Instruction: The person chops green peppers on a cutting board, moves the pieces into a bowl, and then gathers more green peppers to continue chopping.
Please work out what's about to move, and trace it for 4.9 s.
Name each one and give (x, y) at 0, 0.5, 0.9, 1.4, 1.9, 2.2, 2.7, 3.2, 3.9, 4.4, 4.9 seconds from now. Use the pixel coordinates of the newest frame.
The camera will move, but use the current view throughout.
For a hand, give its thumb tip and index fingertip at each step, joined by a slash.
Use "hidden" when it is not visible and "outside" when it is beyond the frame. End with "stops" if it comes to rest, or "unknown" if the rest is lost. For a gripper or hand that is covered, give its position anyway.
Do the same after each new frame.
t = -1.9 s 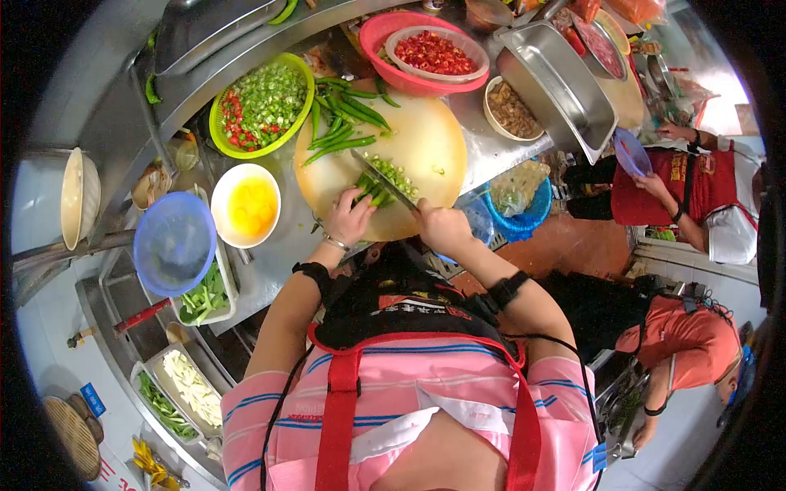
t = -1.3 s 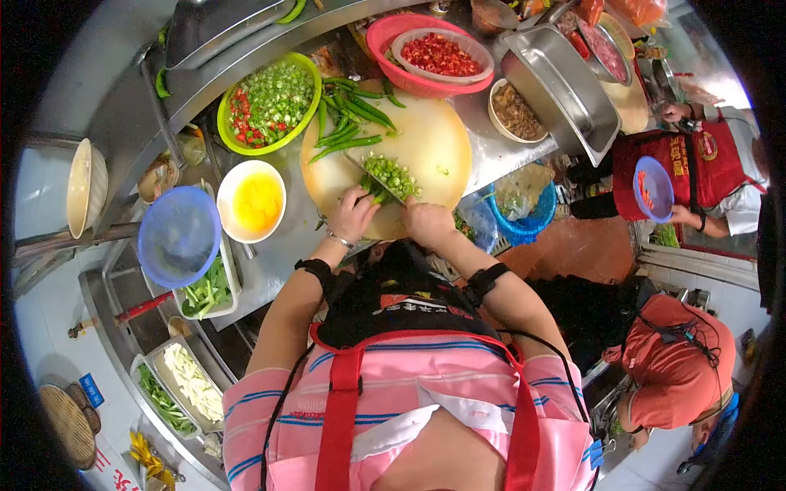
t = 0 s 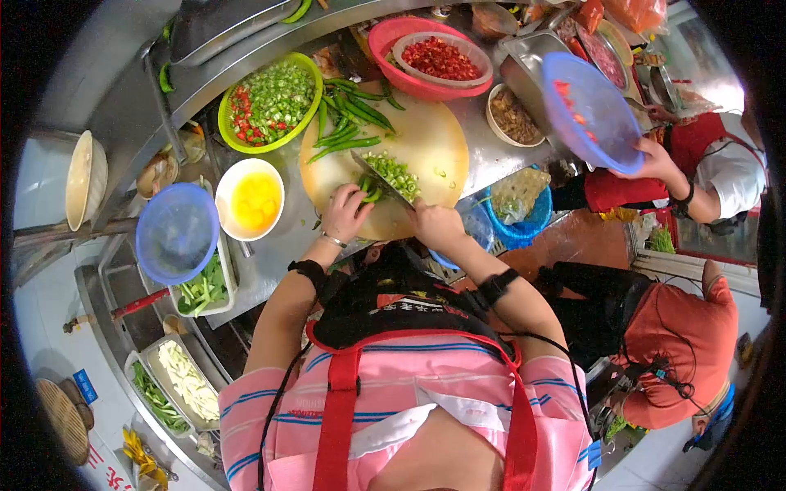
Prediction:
steel cleaver: (386, 182) (379, 189) (376, 193) (366, 187) (370, 190) (362, 193) (356, 204) (453, 192) (397, 181) (357, 103) (385, 207)
bunch of slit green peppers: (368, 189) (365, 192) (361, 195) (361, 196) (355, 197) (353, 201) hidden hidden hidden hidden hidden
pile of chopped green pepper: (394, 173) (394, 173) (394, 173) (394, 173) (394, 173) (394, 173) (394, 173) (393, 177) (365, 139) (268, 97) hidden
left hand: (368, 201)/(363, 195) (367, 203)/(363, 202) (362, 206)/(359, 203) (362, 206)/(360, 205) (357, 209)/(351, 206) (354, 211)/(348, 208) (346, 217)/(340, 217) (395, 194)/(373, 165) (382, 146)/(361, 128) (301, 98)/(299, 97) (343, 148)/(340, 126)
right hand: (410, 214)/(422, 209) (405, 220)/(418, 217) (402, 222)/(413, 218) (392, 217)/(404, 213) (395, 220)/(407, 215) (389, 221)/(402, 215) (390, 232)/(398, 221) (460, 222)/(460, 219) (397, 207)/(396, 204) (390, 132)/(395, 126) (424, 234)/(426, 226)

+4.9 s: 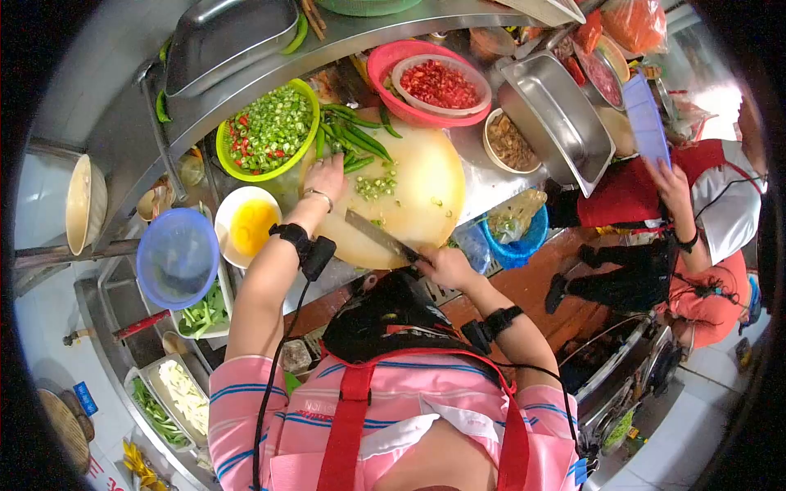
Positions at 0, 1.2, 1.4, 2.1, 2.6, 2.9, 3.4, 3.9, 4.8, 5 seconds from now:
steel cleaver: (382, 237) (410, 220) (410, 219) (407, 213) (407, 218) (406, 221) (406, 220) (403, 220) (399, 236) (419, 239)
bunch of long green peppers: (348, 160) (361, 225) (358, 225) (362, 227) (362, 224) stops
left hand: (340, 176)/(337, 153) (340, 222)/(344, 213) (336, 217)/(337, 210) (343, 215)/(343, 212) (345, 221)/(345, 217) (344, 218)/(346, 215) (341, 220)/(343, 216) (341, 224)/(344, 219) (342, 239)/(341, 233) (339, 240)/(341, 231)
right hand: (421, 264)/(422, 256) (447, 248)/(451, 240) (449, 246)/(453, 240) (444, 223)/(441, 218) (454, 230)/(458, 222) (446, 228)/(448, 219) (453, 229)/(455, 222) (448, 223)/(445, 218) (447, 248)/(446, 241) (461, 250)/(459, 241)

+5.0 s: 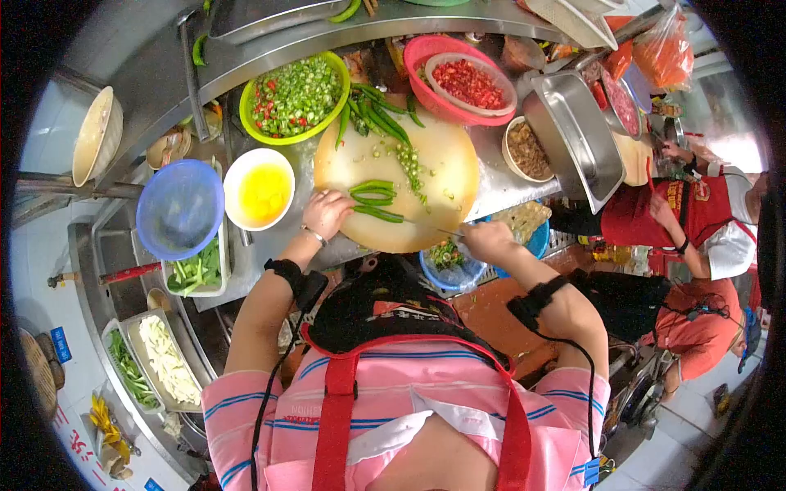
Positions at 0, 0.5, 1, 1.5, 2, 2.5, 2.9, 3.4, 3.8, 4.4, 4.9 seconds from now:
steel cleaver: (427, 227) (416, 209) (406, 198) (399, 201) (393, 190) (395, 193) (390, 193) (389, 192) (387, 194) (381, 198) (374, 206)
bunch of long green peppers: (372, 200) (388, 205) (383, 204) (383, 204) (382, 201) (385, 202) (381, 203) (378, 202) (374, 204) (368, 206) (362, 206)
left hand: (348, 216)/(351, 207) (383, 220)/(381, 203) (384, 222)/(378, 207) (379, 217)/(374, 206) (381, 215)/(374, 204) (378, 213)/(372, 204) (377, 217)/(370, 208) (372, 213)/(367, 205) (368, 212)/(363, 206) (362, 214)/(358, 211) (354, 216)/(352, 213)
right hand: (467, 244)/(467, 236) (438, 246)/(446, 242) (433, 240)/(436, 235) (426, 242)/(430, 237) (413, 225)/(424, 224) (415, 227)/(423, 225) (406, 233)/(417, 230) (408, 227)/(420, 226) (407, 228)/(418, 226) (400, 232)/(413, 231) (395, 239)/(408, 237)

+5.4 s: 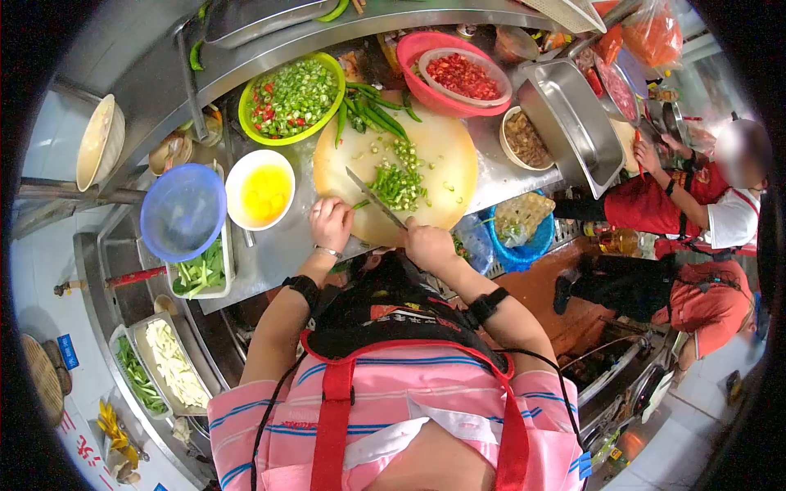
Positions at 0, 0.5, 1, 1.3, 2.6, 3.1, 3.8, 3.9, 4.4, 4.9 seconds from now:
steel cleaver: (378, 200) (362, 207) (442, 179) (452, 194) (399, 173) (452, 189) (394, 203) (390, 197) (437, 182) (437, 181)
long dark green pepper: hidden hidden hidden hidden (389, 121) (389, 121) (389, 121) (389, 121) (395, 126) (402, 166)
slender green pepper: hidden hidden hidden hidden hidden hidden (364, 142) (356, 151) (387, 160) (387, 160)
dark green pepper: hidden hidden hidden hidden hidden hidden hidden (376, 116) (385, 122) (386, 151)
left hand: (350, 211)/(347, 209) (339, 220)/(331, 211) (391, 211)/(371, 183) (398, 163)/(395, 139) (344, 130)/(355, 119) (362, 161)/(368, 155) (349, 133)/(367, 125) (345, 142)/(362, 134) (374, 114)/(390, 101) (369, 94)/(372, 91)
right hand: (403, 232)/(414, 232) (389, 233)/(402, 230) (458, 218)/(466, 215) (463, 231)/(467, 229) (425, 213)/(428, 205) (462, 233)/(468, 233) (419, 242)/(421, 233) (413, 236)/(414, 229) (452, 222)/(457, 222) (451, 225)/(457, 223)

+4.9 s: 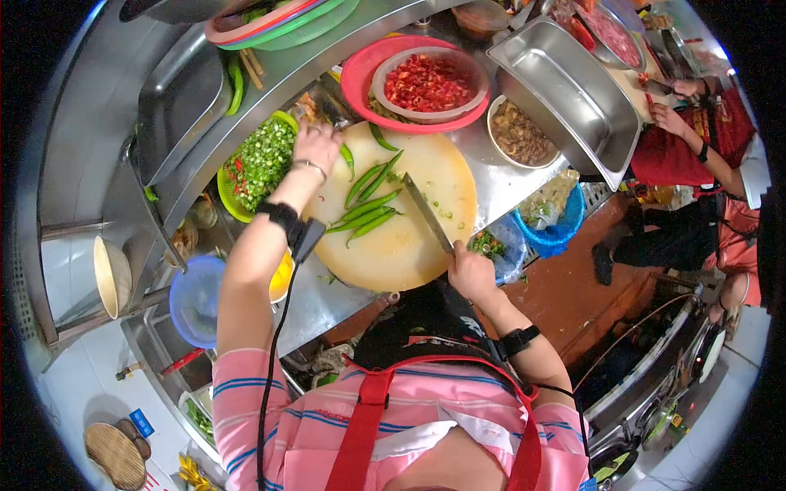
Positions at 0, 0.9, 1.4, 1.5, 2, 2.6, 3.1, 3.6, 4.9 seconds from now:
steel cleaver: (429, 215) (429, 214) (430, 215) (430, 213) (428, 213) (430, 215) (448, 222) (447, 247) (454, 255)
short green pepper: (382, 137) (382, 137) (355, 153) (360, 174) (387, 277) (383, 266) (383, 266) (383, 266) (399, 276)
curved green pepper: (348, 158) (366, 182) (354, 185) stops
long dark green pepper: (381, 177) (381, 177) (381, 177) (381, 177) (381, 177) (329, 256) (360, 225) (369, 226) (358, 222)
small green pepper: (372, 225) (372, 225) (372, 225) (372, 225) (372, 225) (372, 225) (379, 230) (373, 246) hidden
left hand: (331, 142)/(334, 135) (351, 190)/(353, 165) (356, 164)/(363, 152) (357, 217)/(372, 206) (381, 271)/(392, 265) (322, 251)/(310, 241) (381, 242)/(378, 232) (363, 238)/(358, 226) (399, 261)/(387, 253)
right hand: (453, 259)/(460, 254) (454, 259)/(460, 254) (453, 260)/(459, 255) (454, 259)/(460, 253) (450, 258)/(459, 251) (453, 260)/(459, 252) (464, 263)/(473, 258) (472, 289)/(481, 282) (482, 295)/(490, 287)

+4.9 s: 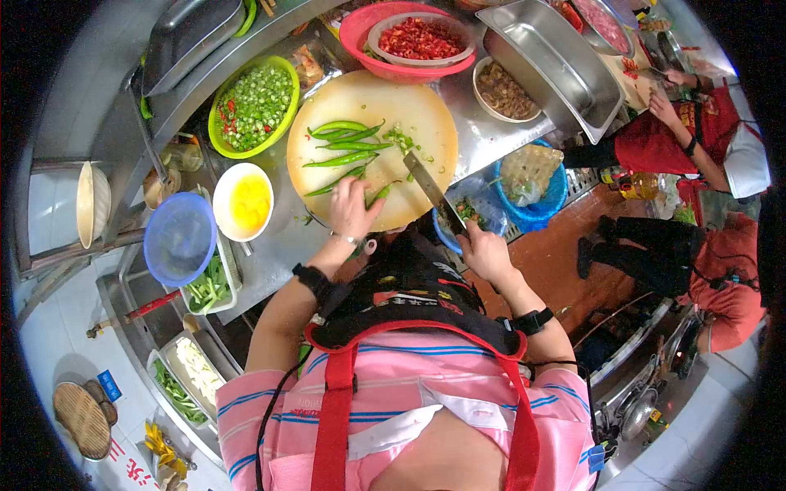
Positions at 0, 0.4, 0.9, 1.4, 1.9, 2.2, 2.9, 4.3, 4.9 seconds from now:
steel cleaver: (435, 194) (406, 211) (395, 197) (400, 200) (411, 201) (393, 195) (507, 181) (439, 198) (438, 196)
short green pepper: (378, 195) (375, 203) (357, 204) (349, 208) (344, 222) (344, 222) (344, 222) hidden hidden
long dark green pepper: (343, 160) (343, 160) (343, 160) (343, 160) (343, 160) (343, 160) (343, 160) (365, 172) (350, 181)
small green pepper: hidden (365, 187) (365, 187) (369, 187) (366, 181) (366, 183) (346, 190) hidden hidden
left hand: (379, 196)/(367, 187) (380, 212)/(368, 206) (365, 209)/(357, 200) (352, 202)/(351, 188) (357, 207)/(359, 195) (355, 206)/(360, 192) (446, 206)/(462, 193) (357, 182)/(351, 168) (372, 201)/(366, 193)
right hand: (462, 236)/(469, 230) (446, 248)/(447, 242) (429, 234)/(436, 224) (438, 237)/(440, 230) (448, 240)/(452, 233) (429, 232)/(435, 227) (507, 226)/(515, 222) (463, 239)/(472, 229) (465, 237)/(471, 231)

